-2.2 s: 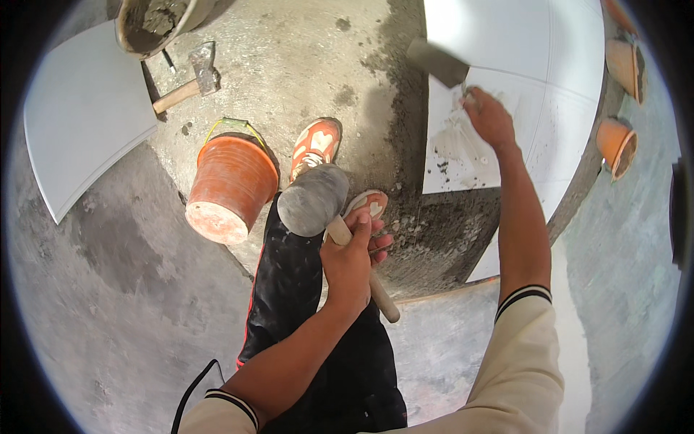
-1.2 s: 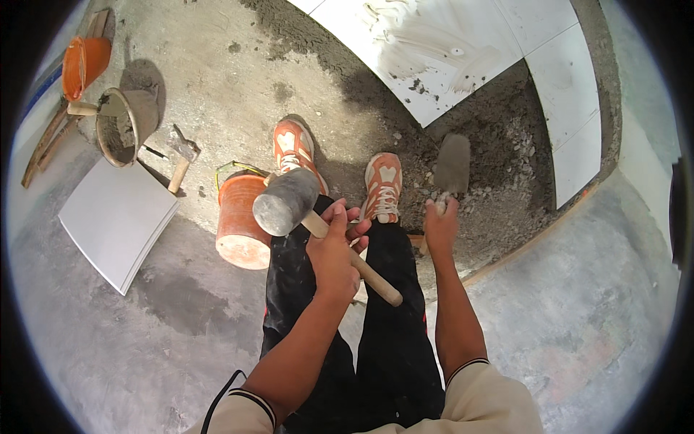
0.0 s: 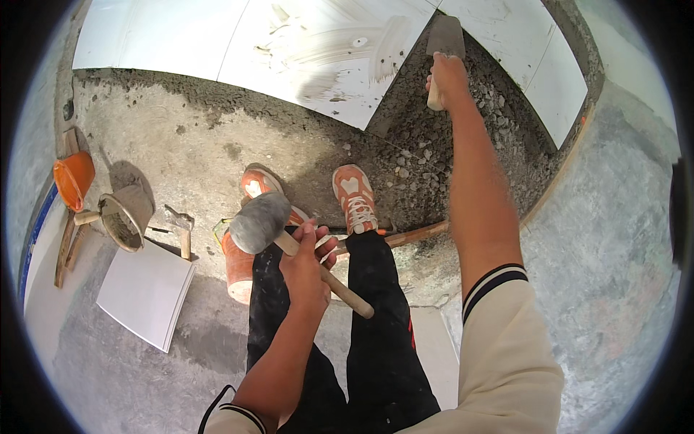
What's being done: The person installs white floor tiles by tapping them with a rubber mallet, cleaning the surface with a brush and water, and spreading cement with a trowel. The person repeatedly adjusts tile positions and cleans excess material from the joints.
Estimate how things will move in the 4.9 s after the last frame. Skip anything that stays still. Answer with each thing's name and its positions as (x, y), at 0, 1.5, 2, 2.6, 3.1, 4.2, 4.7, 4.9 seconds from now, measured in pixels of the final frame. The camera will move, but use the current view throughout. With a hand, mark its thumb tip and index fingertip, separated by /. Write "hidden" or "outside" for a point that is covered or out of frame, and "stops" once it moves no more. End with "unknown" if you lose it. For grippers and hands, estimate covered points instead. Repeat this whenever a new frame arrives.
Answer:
rubber mallet with wooden handle: (286, 243) (281, 237) (288, 235) (282, 249) (287, 252) (287, 254) (287, 246) (264, 243)
steel trowel with wooden handle: (444, 52) (476, 62) (434, 112) (460, 136) (473, 127) stops
left hand: (307, 227)/(312, 223) (304, 222)/(308, 218) (311, 219)/(314, 216) (304, 230)/(310, 225) (306, 234)/(313, 229) (307, 238)/(314, 234) (300, 229)/(308, 223) (269, 228)/(279, 219)
right hand: (435, 53)/(435, 63) (465, 79)/(474, 78) (427, 131)/(431, 131) (446, 150)/(463, 149) (413, 159)/(419, 152) (412, 161)/(417, 157) (390, 183)/(395, 182) (360, 198)/(364, 196)

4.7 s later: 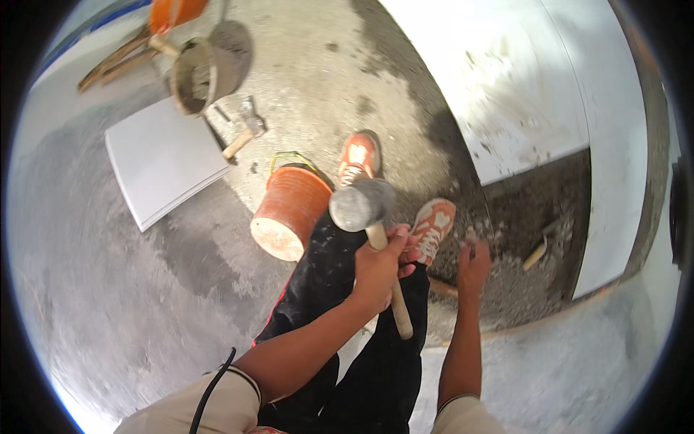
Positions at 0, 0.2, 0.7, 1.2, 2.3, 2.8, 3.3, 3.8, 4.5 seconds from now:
rubber mallet with wooden handle: (375, 233) (365, 218) (233, 191) (233, 139) (227, 127) (210, 129) (229, 150) (265, 181) (299, 204)
yellow brush with orange-tipped handle: hidden hidden (144, 26) (159, 26) hidden outside outside (459, 90) (495, 183)
left hand: (405, 231)/(407, 229) (390, 213)/(397, 210) (237, 164)/(253, 159) (229, 109)/(250, 106) (228, 102)/(247, 100) (213, 101)/(237, 102) (238, 126)/(264, 133) (287, 166)/(306, 174) (332, 200)/(340, 202)
right hand: (471, 241)/(472, 243) (450, 238)/(451, 238) outside (188, 18)/(185, 12) outside outside outside (485, 116)/(487, 112) (502, 205)/(505, 200)

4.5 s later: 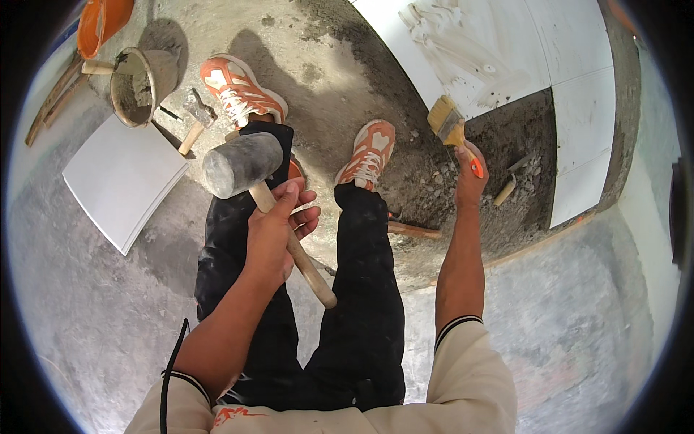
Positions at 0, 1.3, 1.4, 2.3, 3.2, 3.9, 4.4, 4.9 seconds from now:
rubber mallet with wooden handle: (261, 196) (253, 193) (253, 194) (259, 188) (254, 180) (237, 168) (237, 167) (251, 174)
yellow brush with orange-tipped handle: (452, 129) (443, 191) (441, 193) (447, 182) (510, 161) outside (399, 36) (465, 148)
left hand: (292, 185)/(300, 182) (285, 188)/(289, 185) (284, 188)/(289, 185) (291, 182)/(295, 183) (286, 174)/(296, 174) (263, 154)/(277, 157) (265, 155)/(280, 161) (283, 166)/(291, 171)
right hand: (463, 148)/(465, 142) (440, 182)/(446, 174) (437, 186)/(443, 178) (446, 173)/(451, 171) (528, 195)/(524, 187) outside (426, 36)/(436, 46) (482, 143)/(485, 152)

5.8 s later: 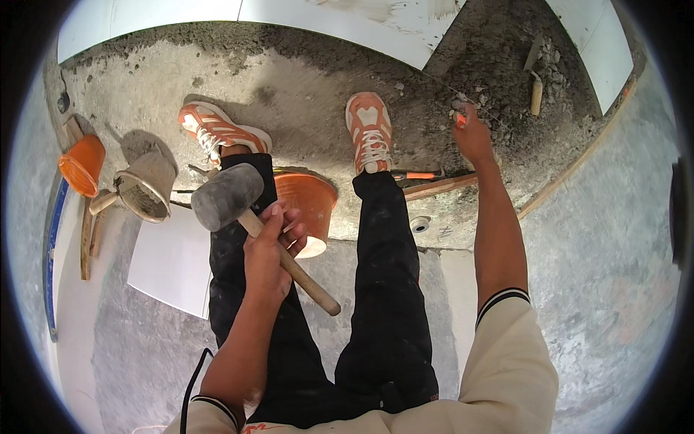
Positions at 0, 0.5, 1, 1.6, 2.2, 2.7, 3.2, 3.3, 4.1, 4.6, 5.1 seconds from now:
rubber mallet with wooden handle: (250, 222) (248, 223) (70, 305) (87, 256) hidden (582, 261) (606, 290) stops
yellow brush with orange-tipped handle: (464, 127) (464, 118) (424, 80) (87, 158) (93, 165) (93, 165) (93, 165) (93, 165) hidden hidden hidden
wooden screed float: (439, 188) (439, 188) (439, 188) (439, 188) (439, 188) (439, 188) (439, 188) (439, 188) (439, 188) (445, 192) (453, 230)
left hand: (275, 207)/(283, 202) (276, 207)/(284, 201) (246, 192)/(260, 184) (211, 193)/(220, 179) (167, 177)/(202, 165) (280, 234)/(262, 209) (315, 230)/(295, 203) (292, 244)/(269, 223) (343, 299)/(320, 267) (364, 298)/(342, 276) (373, 302)/(350, 282)
right hand: (454, 127)/(462, 102) (454, 118)/(463, 89) (364, 81)/(390, 77) (55, 223)/(56, 207) (179, 241)/(198, 238) (476, 225)/(480, 219) (447, 235)/(448, 229) (429, 225)/(426, 223) (430, 221)/(431, 222) (414, 185)/(416, 198) (514, 113)/(526, 112)

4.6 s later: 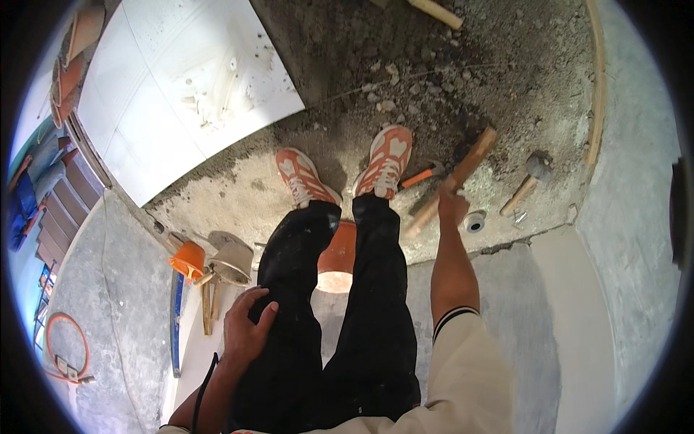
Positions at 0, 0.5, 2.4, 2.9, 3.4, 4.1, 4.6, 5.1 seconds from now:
wooden screed float: (451, 182) (461, 214) stops
left hand: (274, 306)/(264, 292) (289, 312)/(275, 296) (141, 299)/(208, 198) unknown
right hand: (436, 188)/(453, 199) (441, 51)/(453, 36) (667, 254)/(655, 254) unknown

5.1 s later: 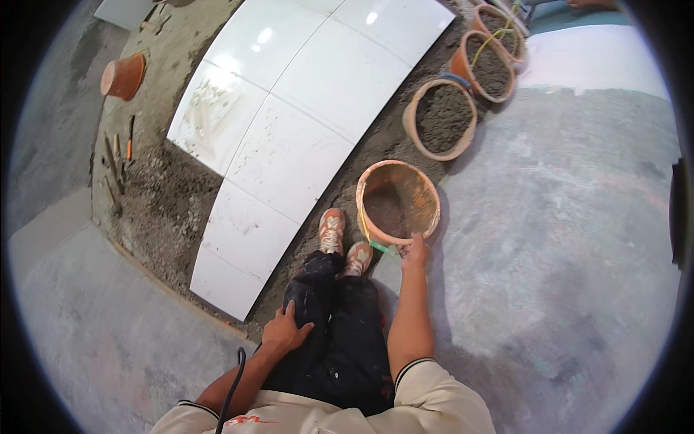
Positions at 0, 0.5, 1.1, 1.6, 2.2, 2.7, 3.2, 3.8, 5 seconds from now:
orange bucket with green-yellow handle: (398, 204) (537, 91) (509, 61) stops
pale orange mortar bucket with blue grip: (441, 119) (441, 119) (441, 119) (438, 123) (432, 143) (388, 223) (388, 222) (386, 230) (159, 282)
left hand: (312, 327)/(289, 301) (315, 308)/(289, 284) (338, 300)/(305, 278) (345, 301)/(312, 281) (295, 297)/(283, 283) (279, 320)/(279, 318) (293, 329)/(298, 319) (241, 272)/(243, 267) (154, 251)/(168, 250)
right hand: (417, 233)/(414, 236) (543, 130)/(538, 133) (440, 102)/(440, 100) (461, 82)/(456, 88) (481, 166)/(469, 160) (421, 232)/(417, 241) (425, 233)/(418, 244) (415, 250)/(405, 257) (158, 310)/(164, 327)

